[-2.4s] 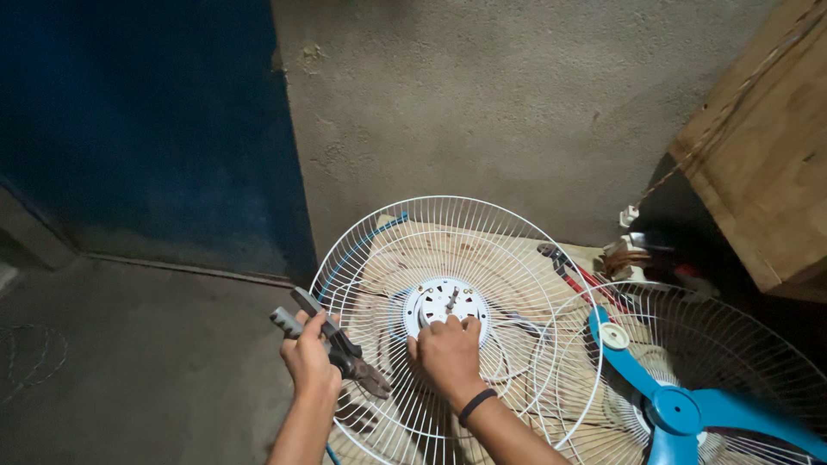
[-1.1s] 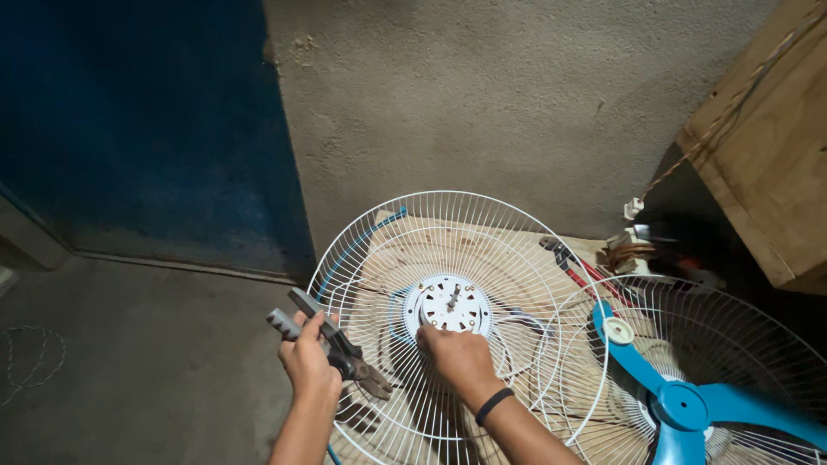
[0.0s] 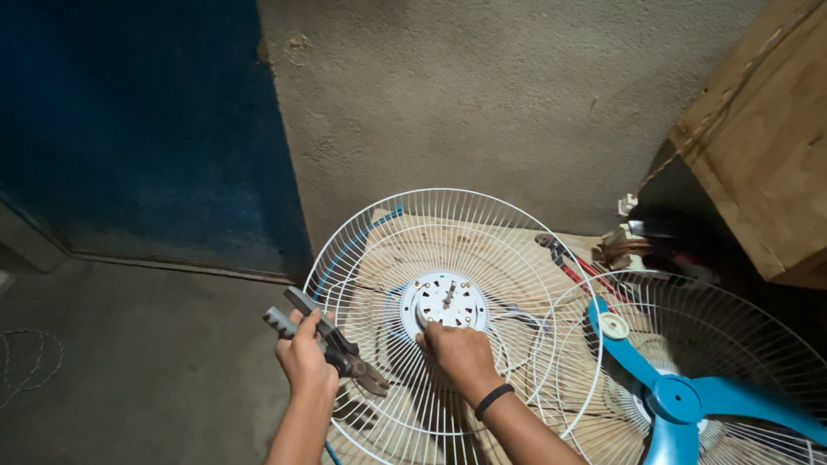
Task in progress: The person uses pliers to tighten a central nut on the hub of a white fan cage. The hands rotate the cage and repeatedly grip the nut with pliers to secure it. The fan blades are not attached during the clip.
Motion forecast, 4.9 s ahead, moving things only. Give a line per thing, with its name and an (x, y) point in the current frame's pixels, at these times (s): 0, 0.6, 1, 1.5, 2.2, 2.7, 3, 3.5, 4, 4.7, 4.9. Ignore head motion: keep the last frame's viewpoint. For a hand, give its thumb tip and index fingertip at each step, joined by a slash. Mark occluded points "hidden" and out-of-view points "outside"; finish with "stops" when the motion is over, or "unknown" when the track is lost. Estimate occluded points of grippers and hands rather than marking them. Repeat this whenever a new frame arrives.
grey-handled pliers: (336, 349) (336, 349) (335, 348) (335, 348) (336, 352) (335, 349) (336, 350) (337, 351) (338, 344) (435, 311) (427, 304)
left hand: (315, 315)/(309, 304) (315, 316)/(309, 306) (314, 316)/(307, 307) (315, 315)/(306, 307) (315, 315)/(307, 306) (314, 317)/(307, 306) (316, 316)/(308, 305) (315, 318)/(308, 305) (311, 314)/(300, 313) (436, 283)/(430, 299) (424, 266)/(421, 274)
right hand: (418, 337)/(434, 339) (419, 334)/(428, 335) (418, 336)/(426, 334) (427, 339)/(419, 334) (427, 338)/(426, 336) (414, 340)/(427, 334) (432, 337)/(429, 333) (428, 337)/(429, 337) (466, 342)/(469, 343) (440, 326)/(445, 315) (428, 304)/(450, 302)

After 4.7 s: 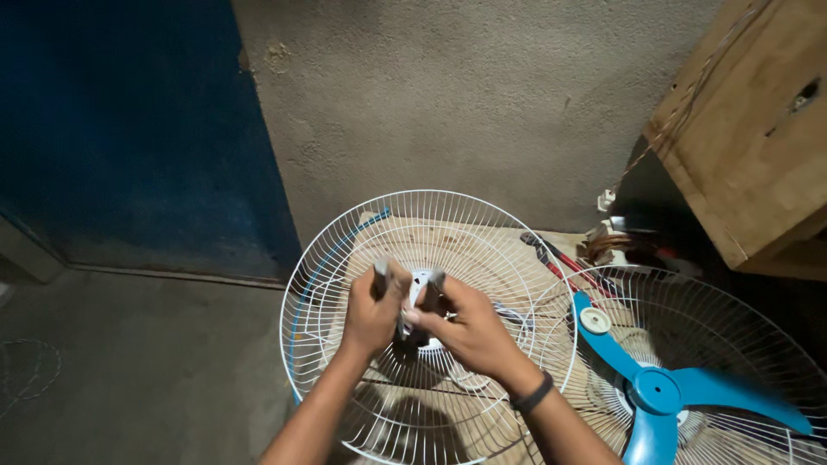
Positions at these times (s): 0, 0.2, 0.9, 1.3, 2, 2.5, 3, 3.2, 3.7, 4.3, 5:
grey-handled pliers: (406, 304) (399, 297) (400, 296) (400, 298) (402, 297) (396, 295) (382, 292) (386, 281) (400, 277) (381, 289) (373, 283)
left hand: (406, 276)/(403, 293) (395, 260)/(395, 270) (392, 271)/(394, 274) (394, 274)/(394, 275) (400, 277)/(385, 263) (366, 282)/(368, 260) (421, 293)/(377, 268) (412, 286)/(386, 267) (407, 312)/(403, 283) (380, 276)/(378, 277) (406, 293)/(386, 268)
right hand: (409, 317)/(416, 308) (398, 297)/(420, 295) (412, 288)/(419, 288) (412, 291)/(417, 291) (403, 284)/(386, 237) (381, 266)/(376, 254) (363, 269)/(389, 258) (361, 262)/(387, 258) (399, 309)/(381, 234) (362, 288)/(400, 261) (331, 285)/(356, 253)

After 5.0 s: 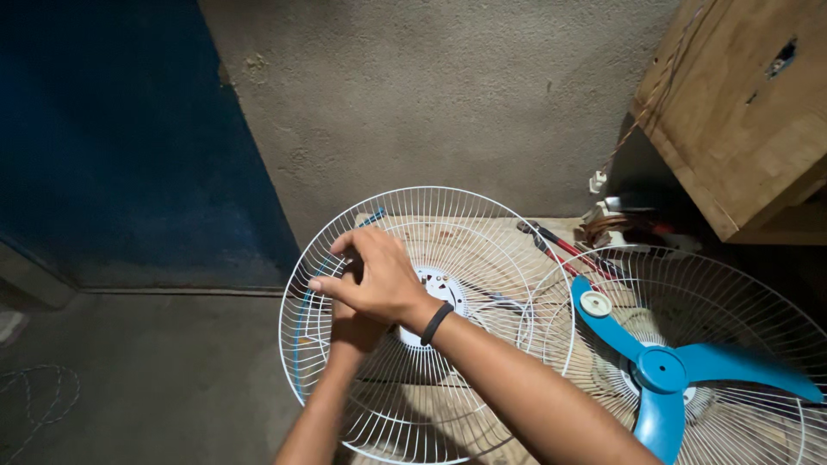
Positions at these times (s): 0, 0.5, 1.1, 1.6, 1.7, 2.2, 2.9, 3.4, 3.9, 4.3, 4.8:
left hand: (398, 292)/(376, 269) (381, 279)/(391, 264) (393, 288)/(377, 273) (400, 308)/(395, 283) (399, 296)/(388, 277) (403, 285)/(387, 276) (399, 282)/(357, 263) (403, 285)/(378, 269) (406, 304)/(392, 279) (397, 292)/(383, 273) (383, 307)/(390, 294)
right hand: (316, 289)/(342, 255) (343, 297)/(355, 261) (345, 273)/(349, 254) (359, 306)/(362, 241) (351, 295)/(375, 249) (352, 291)/(366, 249) (336, 287)/(388, 257) (377, 309)/(352, 240) (373, 319)/(351, 245) (341, 310)/(362, 243) (349, 296)/(350, 251)

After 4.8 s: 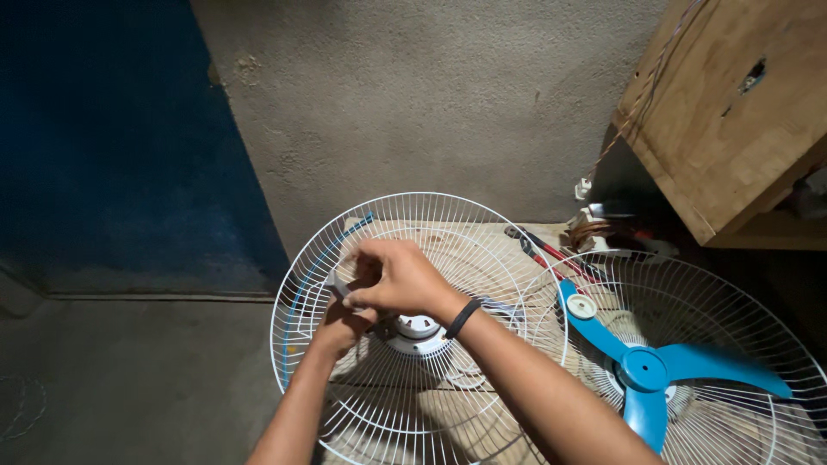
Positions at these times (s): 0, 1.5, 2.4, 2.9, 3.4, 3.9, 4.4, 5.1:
grey-handled pliers: (362, 287) (372, 285) (373, 283) (356, 286) (372, 283) (371, 276) (377, 296) (373, 294)
left hand: (378, 310)/(384, 297) (394, 298)/(391, 278) (403, 294)/(384, 260) (379, 267)/(378, 259) (391, 290)/(385, 278) (375, 273)/(371, 272) (345, 271)/(343, 293) (363, 273)/(365, 284)
right hand: (347, 299)/(347, 255) (350, 264)/(369, 252) (349, 281)/(346, 231) (338, 304)/(337, 256) (352, 223)/(366, 249) (363, 212)/(373, 242) (412, 200)/(415, 228) (370, 234)/(376, 258)

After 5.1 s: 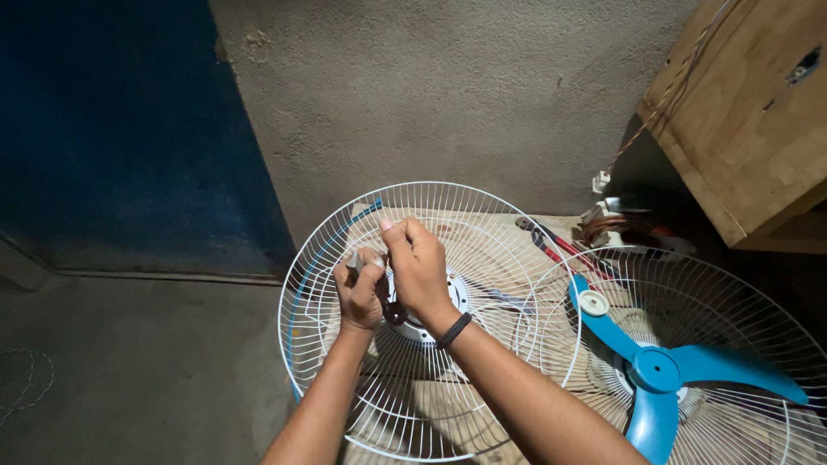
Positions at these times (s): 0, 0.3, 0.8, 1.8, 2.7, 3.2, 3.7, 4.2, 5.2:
grey-handled pliers: (385, 287) (388, 287) (388, 286) (387, 285) (392, 291) (392, 289) (384, 288) (371, 283) (378, 268)
left hand: (376, 264)/(377, 276) (382, 265)/(377, 280) (383, 270)/(377, 284) (353, 271)/(337, 238) (349, 282)/(337, 252) (357, 288)/(341, 250) (347, 278)/(342, 242) (336, 263)/(341, 238) (306, 299)/(307, 294)
right hand: (385, 225)/(390, 250) (387, 213)/(393, 244) (387, 215)/(395, 244) (385, 269)/(343, 250) (402, 273)/(347, 264) (379, 269)/(352, 272) (368, 263)/(350, 259) (358, 253)/(346, 246) (375, 230)/(374, 223)

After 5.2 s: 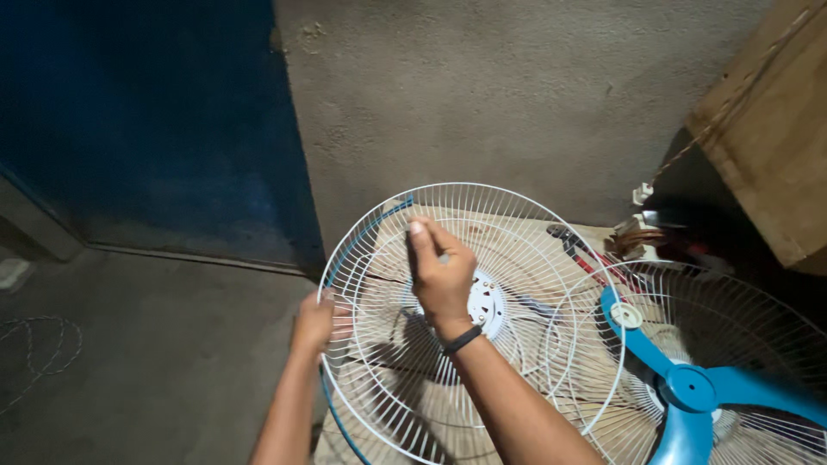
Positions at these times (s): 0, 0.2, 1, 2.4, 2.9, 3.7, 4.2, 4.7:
grey-handled pliers: (416, 265) (427, 275) (458, 288) (435, 289) (438, 290) stops
left hand: (331, 293)/(331, 288) (323, 301)/(336, 303) (331, 326)/(335, 330) (332, 322)/(335, 323) (332, 320)/(336, 319) (327, 316)/(335, 318) stops
right hand: (417, 226)/(413, 220) (444, 219)/(440, 211) (515, 228)/(492, 219) (459, 251)/(416, 245) (442, 246)/(412, 255) (449, 237)/(419, 242) (467, 238)/(441, 235) (469, 247)/(452, 234)

